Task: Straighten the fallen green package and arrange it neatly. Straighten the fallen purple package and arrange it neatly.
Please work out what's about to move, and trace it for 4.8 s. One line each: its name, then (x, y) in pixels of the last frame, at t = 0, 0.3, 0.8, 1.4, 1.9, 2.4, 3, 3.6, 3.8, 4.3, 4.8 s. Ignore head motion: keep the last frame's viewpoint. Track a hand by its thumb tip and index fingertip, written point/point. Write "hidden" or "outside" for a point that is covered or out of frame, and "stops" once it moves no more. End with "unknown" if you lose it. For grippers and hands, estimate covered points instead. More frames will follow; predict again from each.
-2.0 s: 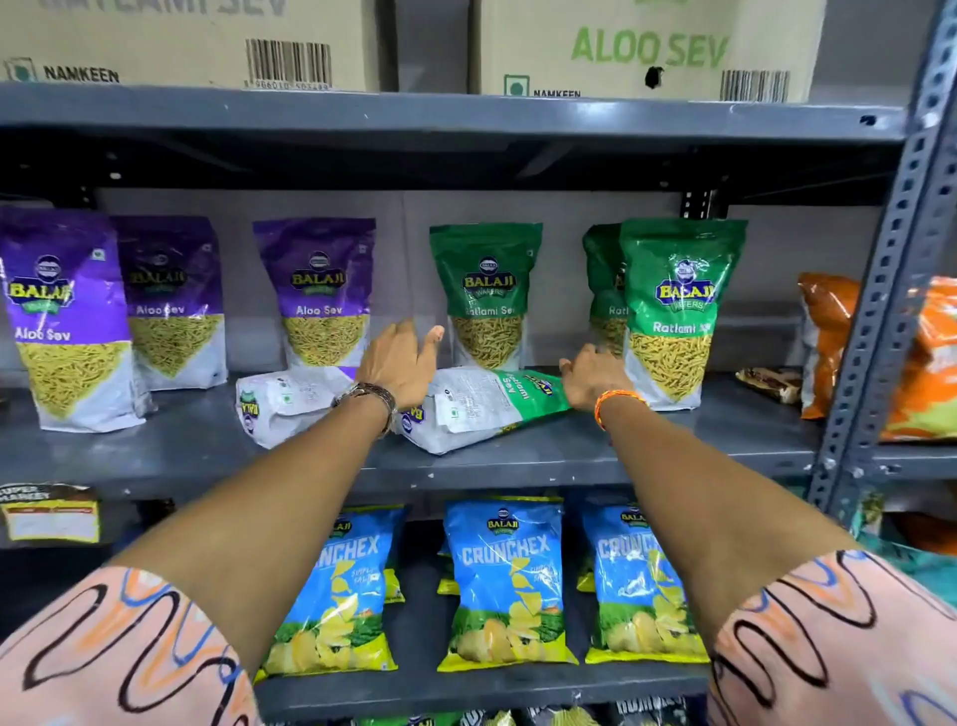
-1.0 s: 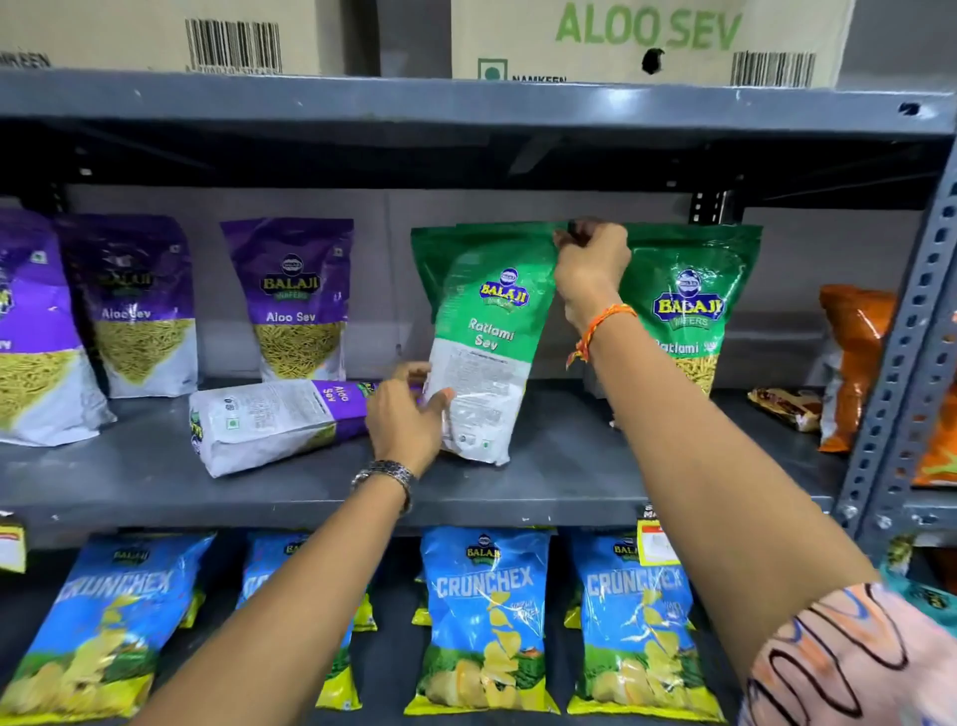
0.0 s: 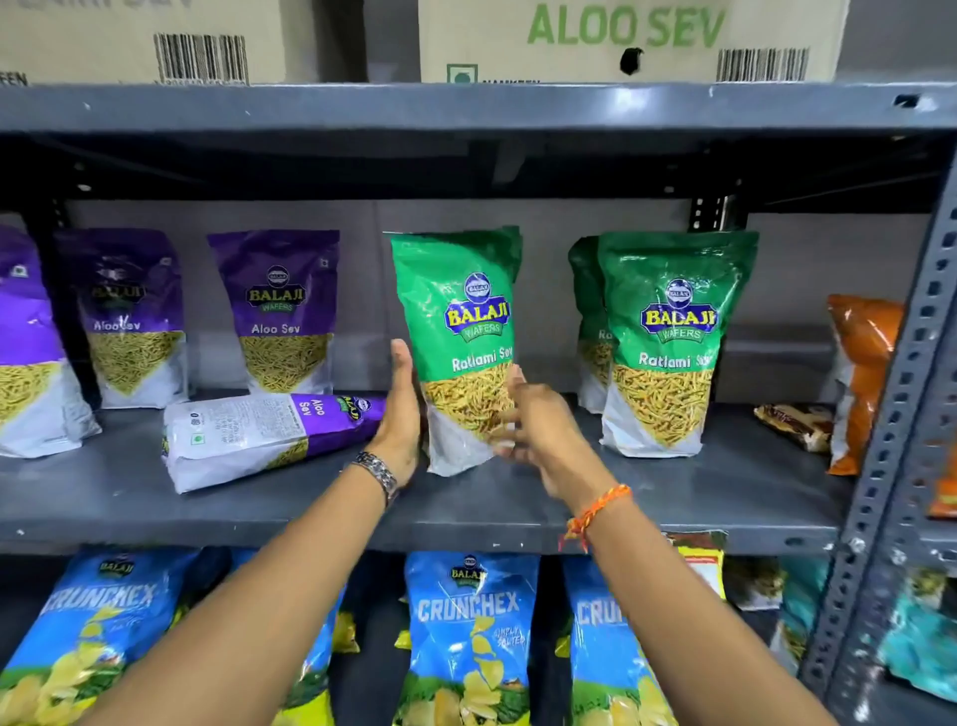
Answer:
purple Balaji Aloo Sev package: (269, 434) (269, 434) (269, 434) (304, 432) (283, 381) (257, 348) (228, 356) (241, 340) (238, 339) (176, 355) (146, 362)
left hand: (407, 344)/(466, 362) (484, 438)/(438, 405) (453, 441)/(428, 403) (213, 394)/(198, 408) (164, 431)/(169, 406) (194, 432)/(173, 392) (200, 405)/(211, 381) (190, 439)/(198, 388) (197, 437)/(193, 393) (113, 480)/(143, 419) (26, 438)/(8, 390)
right hand: (505, 372)/(493, 399) (497, 429)/(488, 383) (469, 431)/(507, 400) (303, 397)/(326, 399) (246, 312)/(245, 305) (225, 306)/(244, 288) (187, 369)/(210, 386) (219, 428)/(246, 387) (224, 420)/(230, 392) (149, 461)/(201, 424) (117, 401)/(235, 344)

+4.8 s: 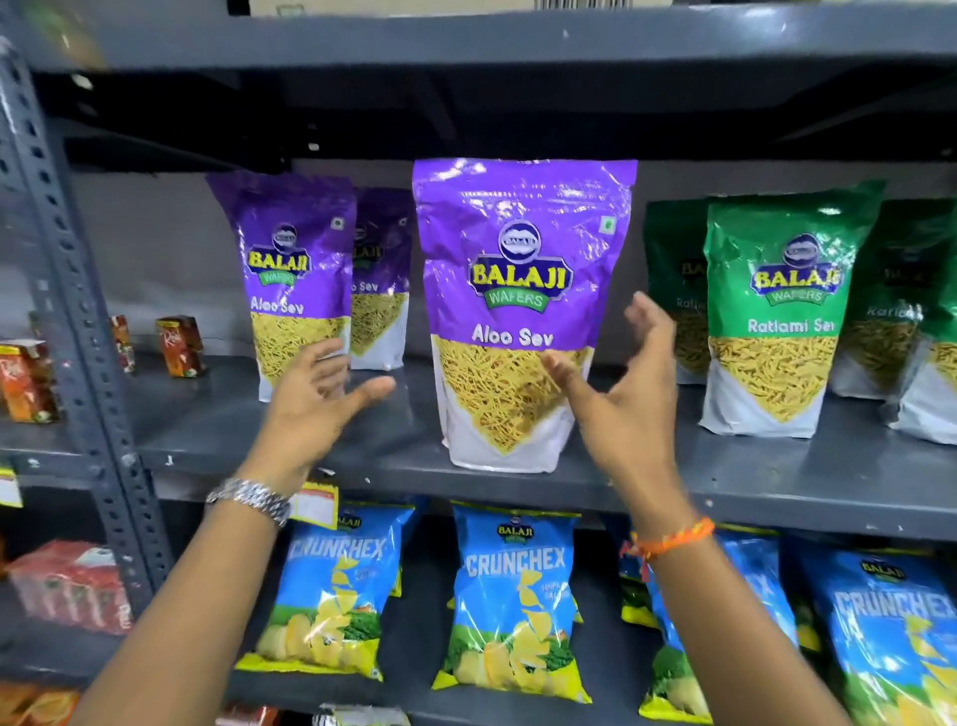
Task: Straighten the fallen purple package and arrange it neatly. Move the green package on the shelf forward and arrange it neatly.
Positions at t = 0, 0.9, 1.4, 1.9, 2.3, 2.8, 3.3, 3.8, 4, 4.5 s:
green Balaji Ratlami Sev package: (778, 313) (778, 313) (778, 313) (778, 313) (778, 313) (790, 326) (827, 334) (827, 339) (858, 338) (868, 341)
purple Balaji Aloo Sev package: (295, 284) (276, 314) (261, 312) (237, 322) (237, 322) hidden hidden hidden hidden hidden
green Balaji Ratlami Sev package: (935, 359) (935, 359) (935, 359) (935, 359) (935, 359) (935, 359) (935, 359) (935, 359) (935, 359) (931, 330)
left hand: (388, 390)/(347, 343) (250, 343)/(246, 355) (227, 361)/(231, 368) (153, 369)/(151, 373) (699, 393)/(641, 335) (817, 420)/(772, 388) (804, 448)/(793, 400) (823, 453)/(804, 405) (900, 441)/(770, 366) outside
right hand: (541, 355)/(626, 302) (263, 366)/(302, 342) (244, 372)/(293, 343) (376, 352)/(431, 297) (858, 303)/(935, 289) (808, 422)/(817, 386) (875, 451)/(851, 400) (856, 459)/(852, 405) (941, 447)/(916, 368) outside

